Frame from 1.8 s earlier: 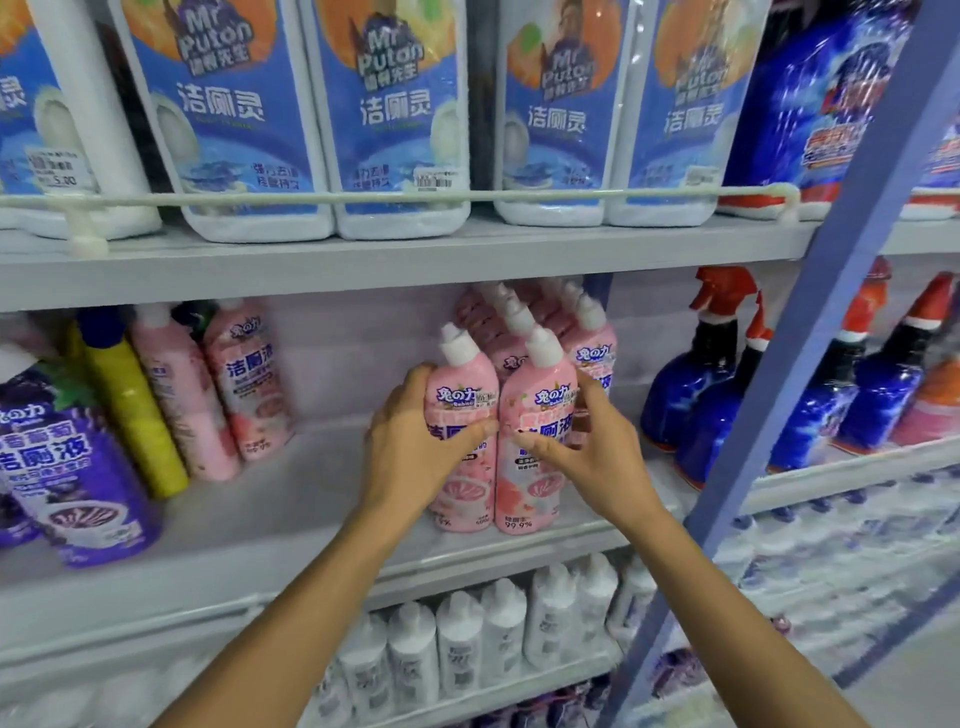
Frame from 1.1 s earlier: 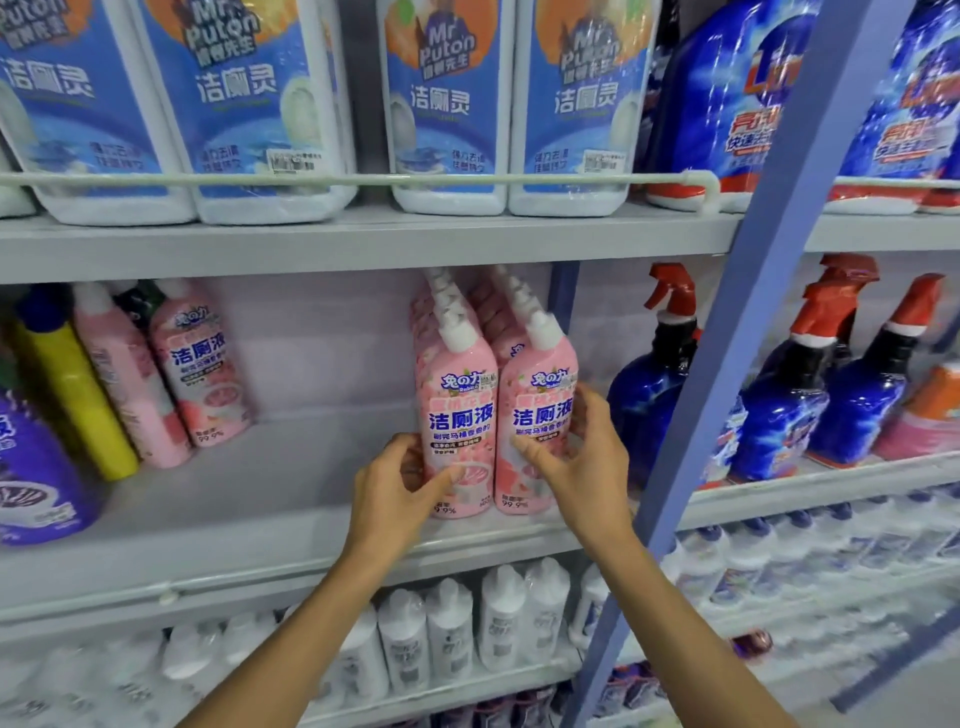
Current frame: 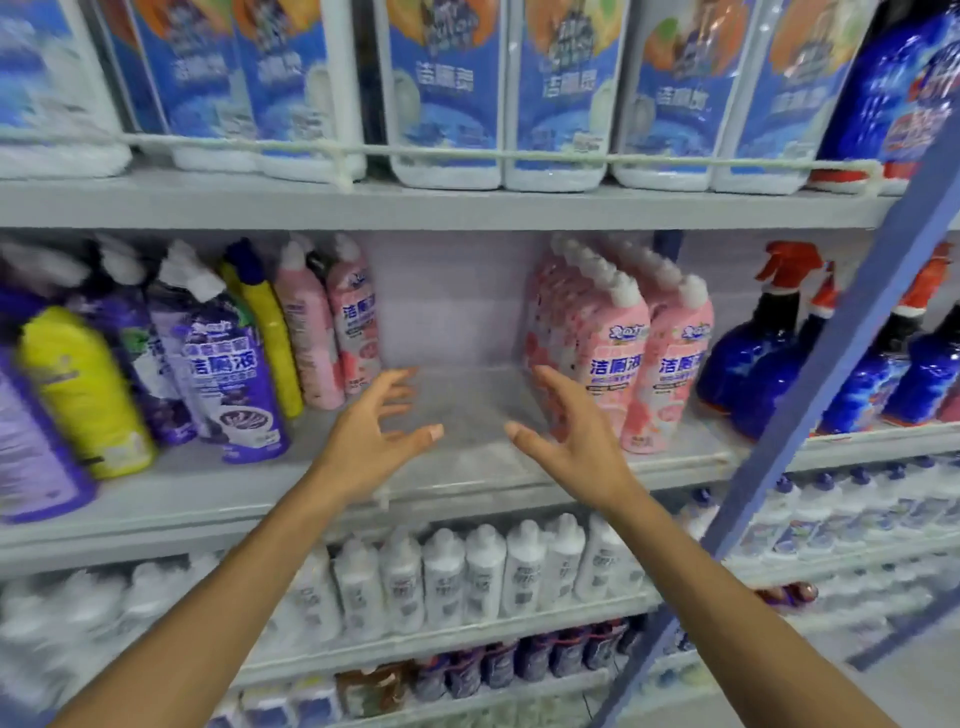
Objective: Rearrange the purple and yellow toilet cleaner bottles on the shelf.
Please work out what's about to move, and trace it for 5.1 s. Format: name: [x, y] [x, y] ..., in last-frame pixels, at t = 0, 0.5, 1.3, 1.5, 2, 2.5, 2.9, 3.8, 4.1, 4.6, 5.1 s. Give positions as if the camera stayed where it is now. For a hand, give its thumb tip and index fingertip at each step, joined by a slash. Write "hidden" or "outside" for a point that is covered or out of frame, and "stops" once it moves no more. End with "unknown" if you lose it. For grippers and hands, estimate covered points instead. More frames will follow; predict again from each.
pink toilet cleaner bottle: [309, 327] [309, 327] [339, 342] [381, 365] [380, 368] [377, 363] [379, 361] [380, 357] [391, 352] [419, 353] [498, 328]
pink toilet cleaner bottle: [354, 318] [354, 318] [392, 329] [428, 349] [436, 348] [492, 315] [492, 315] [495, 313] [466, 293] stops
left hand: [434, 432]/[409, 377] [342, 333]/[313, 307] [332, 276]/[324, 265] [378, 303]/[377, 278] [389, 364]/[374, 329] [379, 359]/[370, 334] [375, 358]/[371, 333] [376, 359]/[368, 345] [383, 352]/[384, 340] [303, 399]/[301, 363] [220, 385]/[182, 348]
right hand: [500, 425]/[528, 368] [359, 320]/[379, 272] [386, 269]/[398, 264] [421, 275]/[434, 274] [413, 377]/[456, 349] [474, 337]/[504, 318] [470, 332]/[515, 314] [475, 337]/[515, 318] [415, 370]/[446, 328] [411, 376]/[441, 339] [489, 350]/[518, 315]

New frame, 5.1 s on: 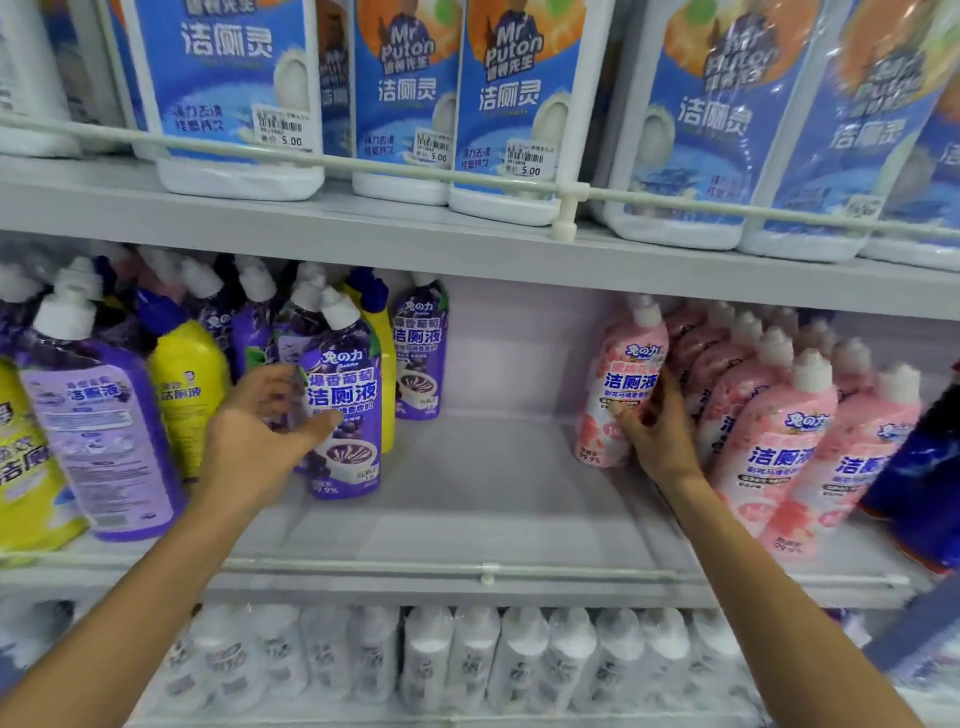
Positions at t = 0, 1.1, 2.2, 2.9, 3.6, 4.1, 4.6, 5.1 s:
purple toilet cleaner bottle: [342, 399] [313, 404] [398, 415] [406, 403] [390, 403] [386, 403] [409, 397] [453, 403]
purple toilet cleaner bottle: [298, 338] [298, 338] [496, 413] [492, 376] [478, 356] [477, 357] [481, 361] [473, 328]
left hand: [338, 420]/[309, 377] [331, 423]/[290, 397] [408, 437]/[375, 401] [423, 427]/[391, 393] [394, 427]/[375, 391] [388, 429]/[371, 394] [417, 425]/[395, 391] [446, 437]/[438, 400]
right hand: [610, 409]/[644, 373] [505, 392]/[554, 360] [489, 391]/[529, 360] [453, 379]/[508, 359] [455, 362]/[504, 345] [453, 363]/[500, 344] [462, 367]/[503, 345] [470, 411]/[474, 373]

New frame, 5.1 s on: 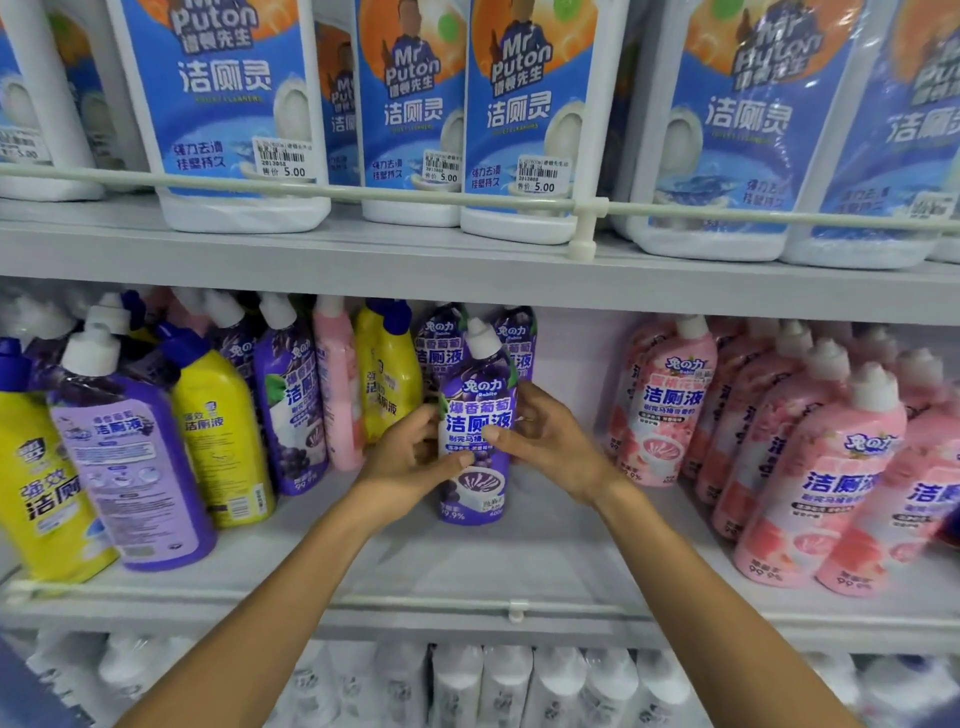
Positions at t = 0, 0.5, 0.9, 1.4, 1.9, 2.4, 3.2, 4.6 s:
purple toilet cleaner bottle: [475, 426] [510, 407] [504, 394] [506, 396] [531, 404] [531, 404] [507, 395] [523, 390]
purple toilet cleaner bottle: [132, 461] [132, 461] [129, 445] [219, 475] [432, 430] [463, 403] [433, 396] [459, 388]
left hand: [468, 463]/[460, 423] [252, 479]/[242, 448] [208, 454]/[92, 435] [248, 502]/[230, 448] [436, 452]/[417, 412] [467, 428]/[456, 390] [436, 414]/[420, 378] [467, 401]/[451, 375]
right hand: [493, 435]/[496, 395] [518, 411]/[525, 380] [517, 400]/[523, 368] [514, 405]/[528, 377] [542, 416]/[548, 387] [533, 428]/[544, 392] [505, 417]/[528, 383] [527, 405]/[543, 369]

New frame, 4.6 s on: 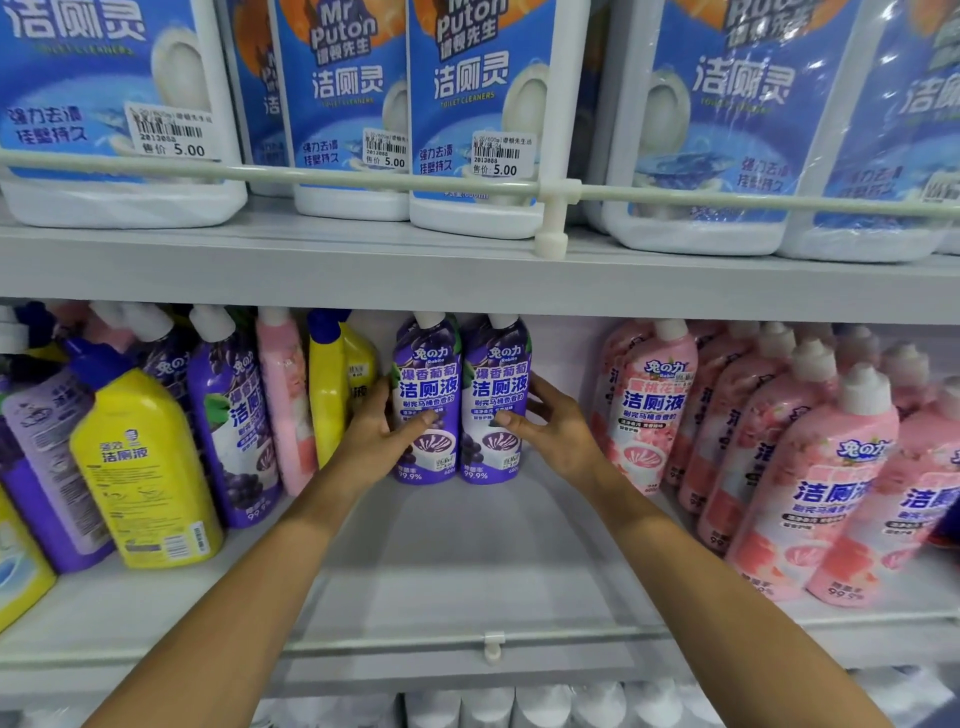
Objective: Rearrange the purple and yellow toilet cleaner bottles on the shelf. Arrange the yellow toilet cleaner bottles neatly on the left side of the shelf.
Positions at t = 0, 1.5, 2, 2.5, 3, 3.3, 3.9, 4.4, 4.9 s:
yellow toilet cleaner bottle: [15, 563] [15, 563] [15, 563] [15, 563] outside outside [83, 513] outside outside
yellow toilet cleaner bottle: [144, 462] [144, 462] [144, 462] [144, 462] [127, 470] [126, 474] [170, 492] outside outside
left hand: [434, 414]/[417, 385] [405, 492]/[383, 425] [184, 519]/[150, 450] outside outside outside [75, 497]/[34, 478] outside outside
right hand: [500, 415]/[516, 375] [500, 487]/[513, 436] [339, 474]/[343, 413] [253, 423]/[264, 367] [110, 430]/[138, 365] [113, 432]/[143, 365] [137, 475]/[170, 443] outside outside/[35, 435]

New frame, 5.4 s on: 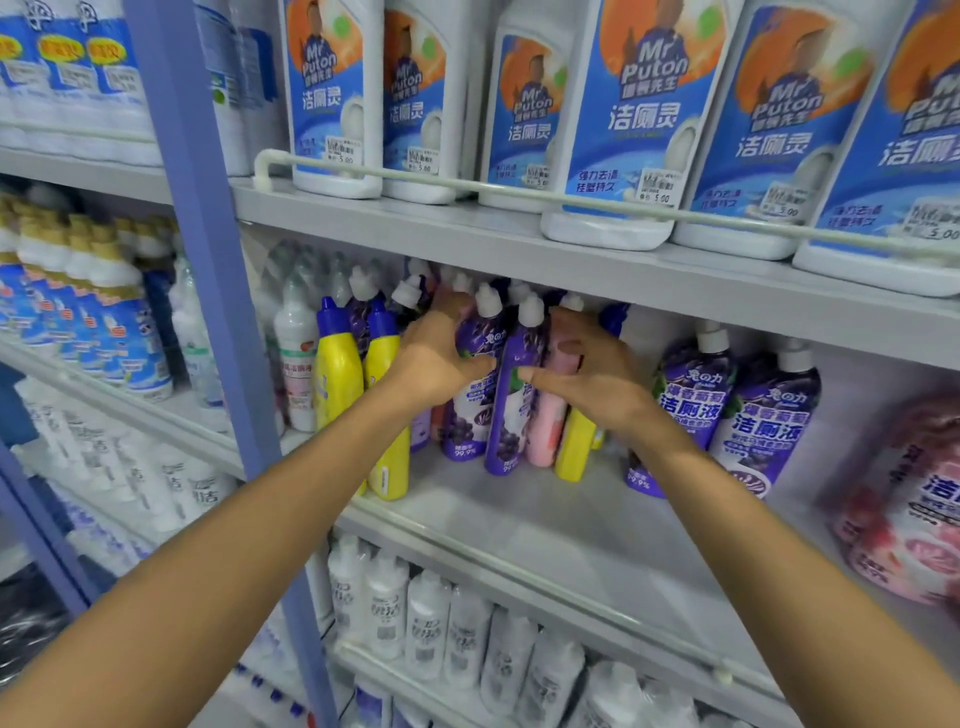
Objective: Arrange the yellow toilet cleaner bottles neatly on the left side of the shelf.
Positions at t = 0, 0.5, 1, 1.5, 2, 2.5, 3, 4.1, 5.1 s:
purple toilet cleaner bottle: [474, 378] [483, 385] [587, 445] [646, 448] [687, 435] [692, 429] stops
purple toilet cleaner bottle: [516, 387] [522, 395] [658, 475] [726, 480] [764, 456] [769, 453] [808, 430] stops
pink toilet cleaner bottle: [460, 359] [460, 359] [460, 359] [460, 359] [460, 359] [460, 359] [460, 359] [462, 367] [523, 437]
pink toilet cleaner bottle: [554, 387] [554, 387] [554, 387] [554, 387] [554, 387] [554, 387] [554, 387] [555, 386] [585, 455]
left hand: [491, 364]/[472, 310] [500, 371]/[484, 348] [579, 429]/[586, 393] [636, 481]/[630, 439] [664, 472]/[652, 439] [671, 479]/[656, 439] [554, 456]/[545, 408] [473, 300]/[465, 299] [516, 475]/[520, 437]
right hand: [518, 371]/[542, 313] [538, 332]/[550, 324] [679, 381]/[705, 366] [696, 498]/[730, 473] [735, 495]/[770, 479] [734, 502]/[768, 476] [667, 507]/[707, 460] [567, 308]/[568, 301] [556, 459]/[623, 388]

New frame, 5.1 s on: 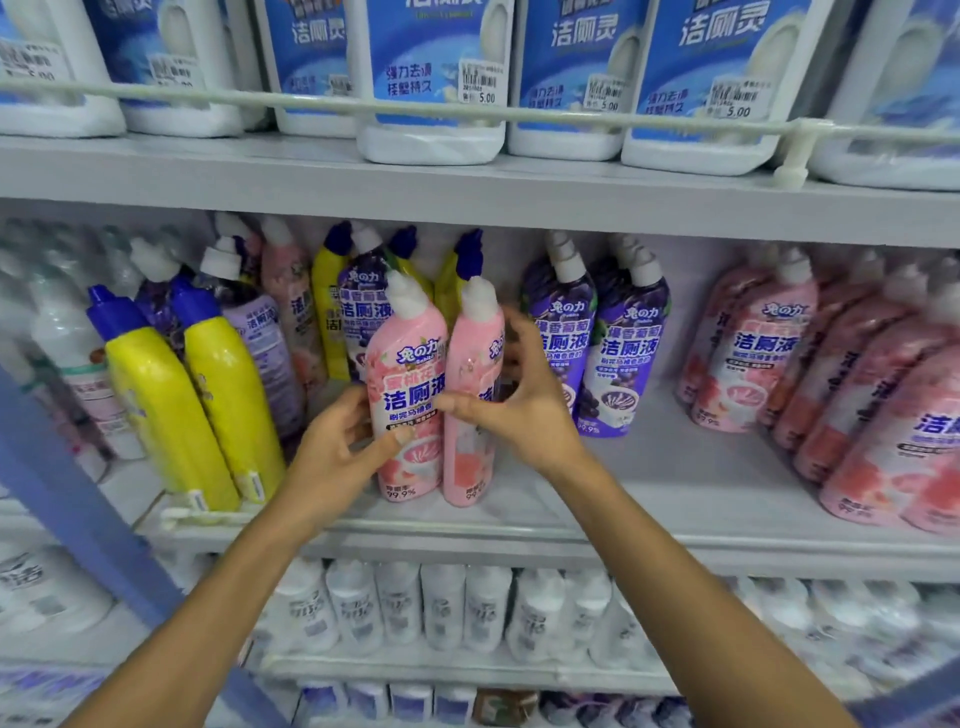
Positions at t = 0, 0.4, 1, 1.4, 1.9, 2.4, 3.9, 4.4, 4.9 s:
pink toilet cleaner bottle: [406, 393] [548, 394] [668, 398] [670, 395] [674, 395] [774, 403] [768, 365] stops
pink toilet cleaner bottle: [473, 395] [618, 406] [771, 368] [774, 363] [790, 359] [826, 319] hidden hidden hidden
purple toilet cleaner bottle: [365, 300] [365, 300] [365, 300] [365, 300] [365, 300] [365, 300] [365, 300] [378, 326] [378, 327]
left hand: [410, 434]/[404, 394] [537, 436]/[533, 396] [642, 439]/[638, 404] [641, 443]/[637, 410] [642, 447]/[640, 415] [662, 469]/[662, 424] [368, 375]/[349, 327] [345, 270]/[327, 256] [304, 257]/[283, 265]
right hand: [446, 407]/[494, 319] [574, 430]/[639, 351] [717, 369]/[791, 348] [722, 364]/[807, 362] [731, 372]/[794, 361] [707, 405]/[769, 378] [376, 351]/[385, 295] [362, 292]/[386, 261] [375, 288]/[387, 266]

